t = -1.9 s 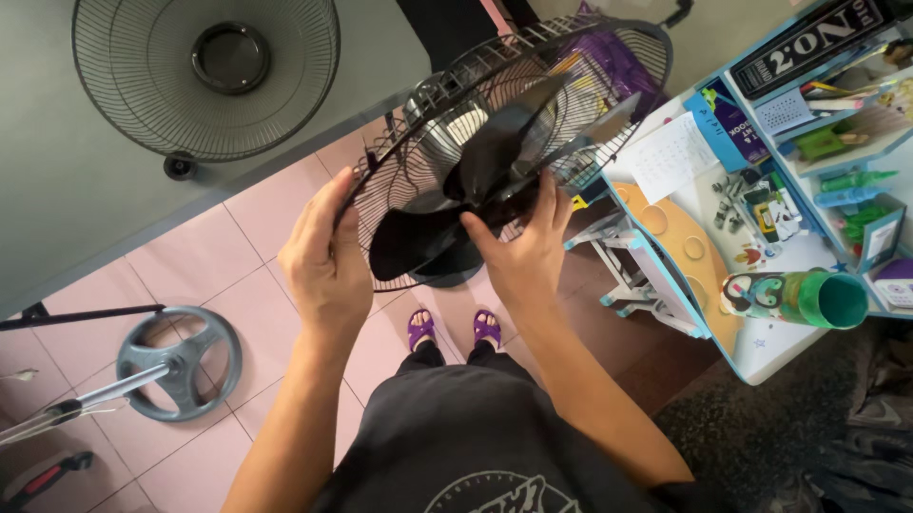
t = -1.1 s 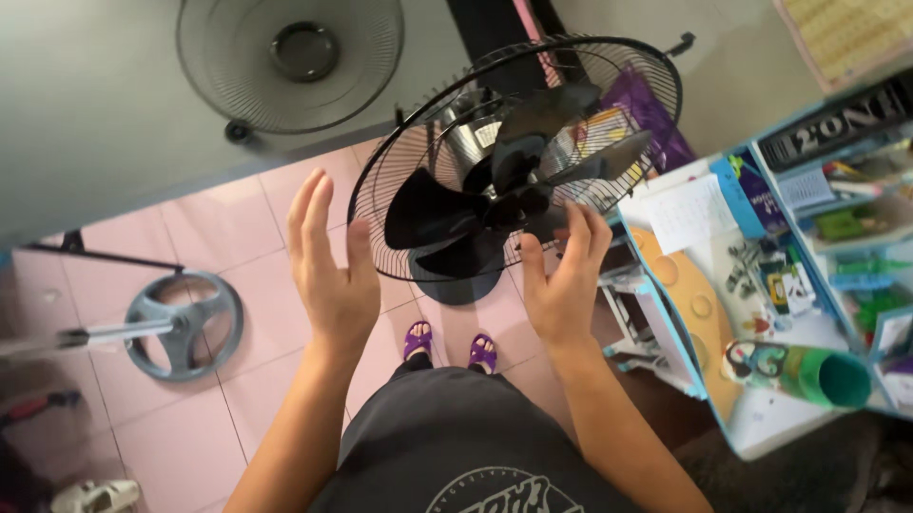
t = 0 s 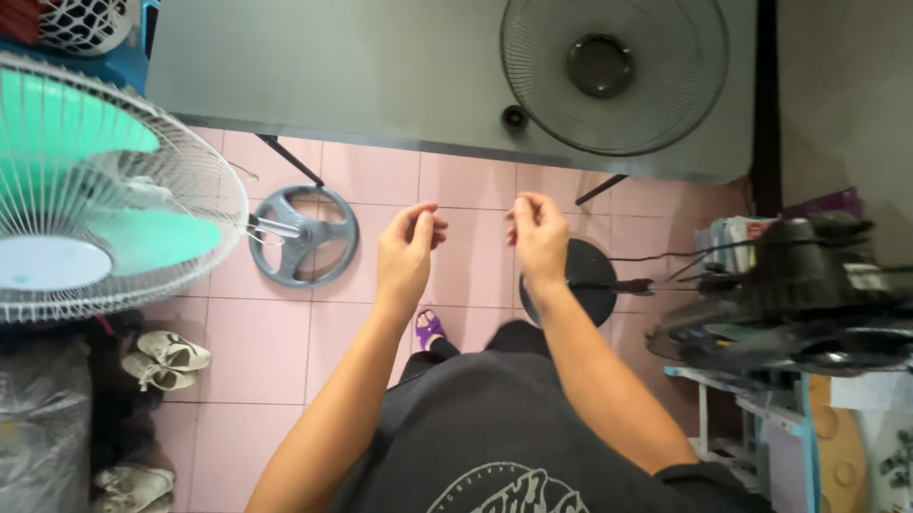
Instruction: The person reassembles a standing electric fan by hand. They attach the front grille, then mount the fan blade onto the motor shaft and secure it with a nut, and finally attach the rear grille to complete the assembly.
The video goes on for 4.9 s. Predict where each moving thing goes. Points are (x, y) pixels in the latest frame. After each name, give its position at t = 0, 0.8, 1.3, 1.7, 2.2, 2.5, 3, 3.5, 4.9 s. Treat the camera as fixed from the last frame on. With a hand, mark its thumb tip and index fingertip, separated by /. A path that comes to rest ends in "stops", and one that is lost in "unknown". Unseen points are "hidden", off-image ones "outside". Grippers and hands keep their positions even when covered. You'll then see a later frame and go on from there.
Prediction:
black blade nut: (514, 117) (532, 165) (557, 240) (626, 404) (799, 475) (826, 445) (819, 420) (801, 399) (789, 399)
black fan blade: (799, 339) (799, 339) (799, 339) (799, 339) (799, 339) (799, 339) (799, 339) (799, 339) (770, 358)
left hand: (428, 215)/(437, 206) (454, 124)/(460, 126) (536, 166)/(543, 171) (630, 336)/(634, 342) (755, 471)/(755, 477) (817, 459)/(819, 467) (877, 455)/(882, 464) (880, 446)/(882, 442) outside/(906, 458)
right hand: (521, 198)/(517, 195) (516, 145)/(549, 146) (544, 222)/(590, 219) (634, 410)/(679, 420) outside (888, 491)/outside outside (905, 482)/outside (907, 452)/(911, 442)

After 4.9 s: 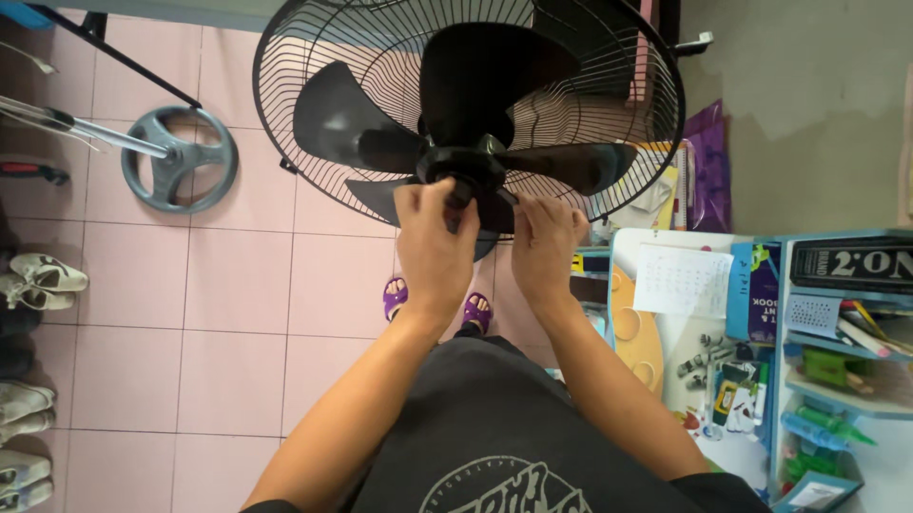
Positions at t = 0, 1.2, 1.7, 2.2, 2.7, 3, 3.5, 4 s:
black blade nut: (458, 192) (456, 191) (468, 181) (479, 189) (485, 192) (489, 191) (481, 193) (484, 199)
black fan blade: (461, 162) (459, 158) (468, 152) (477, 155) (482, 160) (484, 159) (480, 163) (481, 168)
left hand: (472, 207)/(454, 185) (467, 200)/(443, 177) (466, 180)/(458, 187) (464, 182)/(475, 191) (461, 186)/(488, 191) (472, 189)/(492, 194) (469, 192)/(492, 191) (486, 200)/(514, 192)
right hand: (517, 210)/(517, 197) (510, 210)/(510, 198) (498, 220)/(496, 206) (519, 188)/(536, 164) (522, 198)/(531, 185) (521, 204)/(527, 190) (520, 199)/(534, 194) (491, 225)/(505, 201)

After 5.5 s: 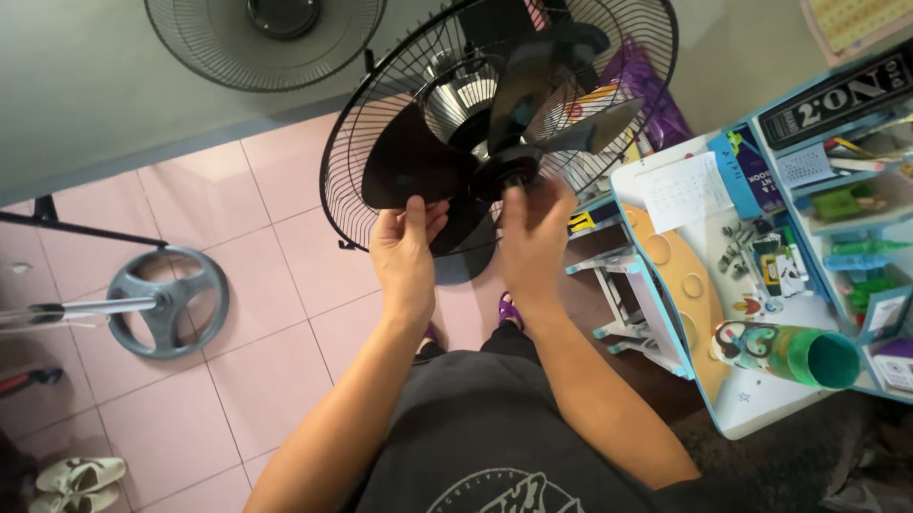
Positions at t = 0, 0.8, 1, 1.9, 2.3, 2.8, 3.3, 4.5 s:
left hand: (414, 198)/(426, 198) (417, 177)/(429, 179) (415, 177)/(426, 176) (417, 180)/(427, 179) stops
right hand: (506, 193)/(534, 176) (509, 180)/(518, 178) (493, 181)/(512, 168) (509, 187)/(516, 182) (502, 183)/(521, 175) (505, 179)/(514, 178) (504, 180)/(519, 172) (501, 183)/(513, 181)

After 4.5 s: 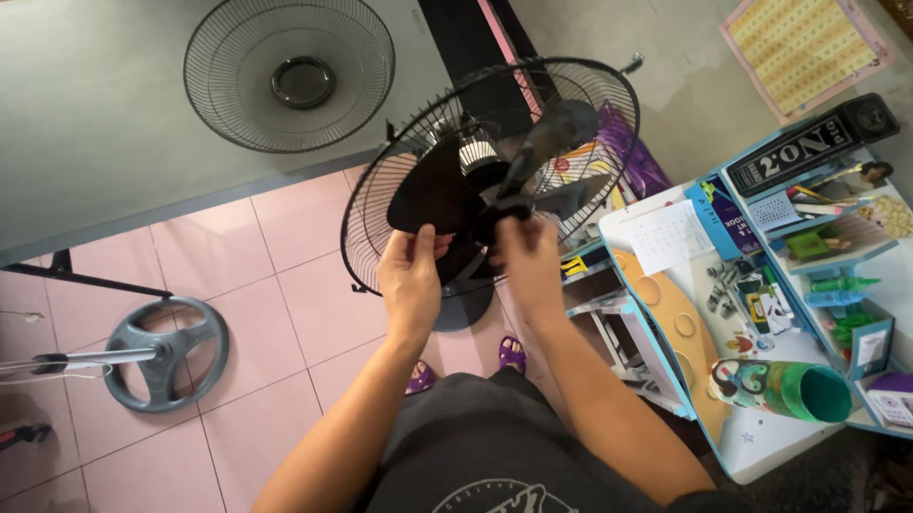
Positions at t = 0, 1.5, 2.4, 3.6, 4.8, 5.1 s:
black blade nut: (512, 218) (508, 227) (509, 222) (511, 223) (521, 235) (521, 235)
black fan blade: (501, 207) (498, 209) (496, 206) (501, 209) (504, 232) (504, 232)
left hand: (427, 226)/(437, 227) (427, 225)/(437, 224) (428, 228)/(438, 224) (431, 226)/(437, 226) (431, 259)/(428, 242) (365, 324)/(376, 311)
right hand: (503, 225)/(513, 223) (498, 227)/(520, 218) (501, 221)/(518, 219) (499, 226)/(509, 227) (535, 242)/(547, 228) (457, 315)/(451, 304)

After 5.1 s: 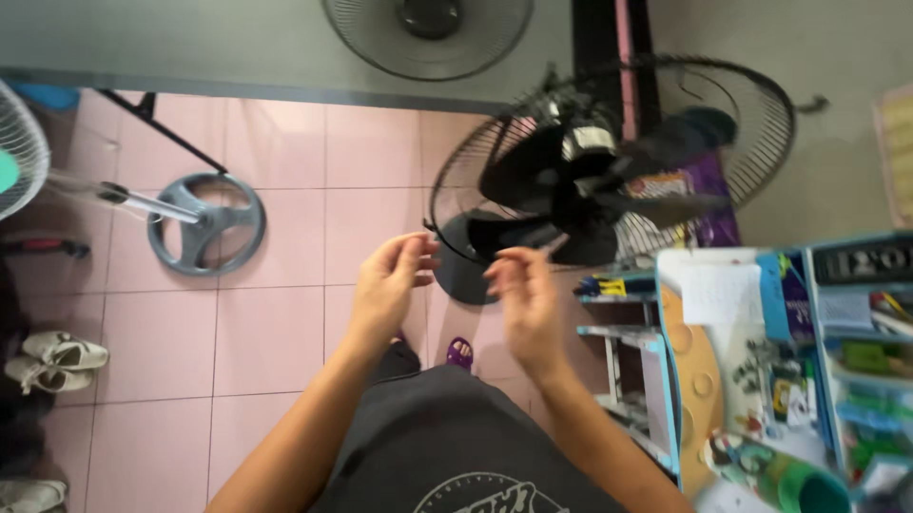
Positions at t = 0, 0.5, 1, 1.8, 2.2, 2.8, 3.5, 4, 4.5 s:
black wire front fan grille: (428, 17) (428, 17) (428, 17) (397, 25) (401, 5) (436, 71) (344, 169) (259, 204) (322, 275)
left hand: (415, 244)/(428, 238) (282, 161)/(300, 187) (307, 82)/(311, 64) (336, 77)/(338, 71) outside (271, 6)/(273, 21) (226, 62)/(229, 95) (21, 101)/(47, 139) (135, 185)/(155, 203)
right hand: (506, 268)/(502, 257) (365, 133)/(356, 138) (425, 121)/(430, 137) (433, 77)/(434, 94) (480, 117)/(489, 121) (536, 183)/(529, 173) (289, 50)/(296, 54) (423, 202)/(421, 181) (481, 316)/(467, 323)

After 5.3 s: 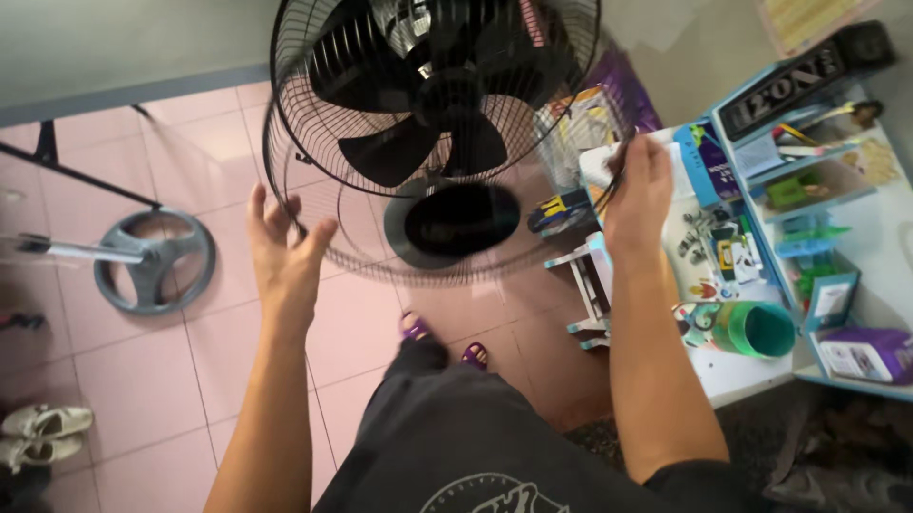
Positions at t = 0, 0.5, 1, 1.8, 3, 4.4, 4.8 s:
black wire front fan grille: (449, 178) (450, 84) (432, 92) (434, 87) (431, 89) (433, 74) (435, 76)
left hand: (331, 225)/(265, 189) (335, 141)/(260, 112) (326, 167)/(266, 149) (336, 161)/(272, 137) (329, 164)/(270, 143) (315, 168)/(264, 140) (294, 185)/(311, 184)
right hand: (642, 143)/(632, 140) (612, 55)/(629, 23) (565, 60)/(586, 25) (569, 69)/(587, 37) (563, 70)/(584, 38) (567, 68)/(585, 36) (570, 62)/(585, 30)

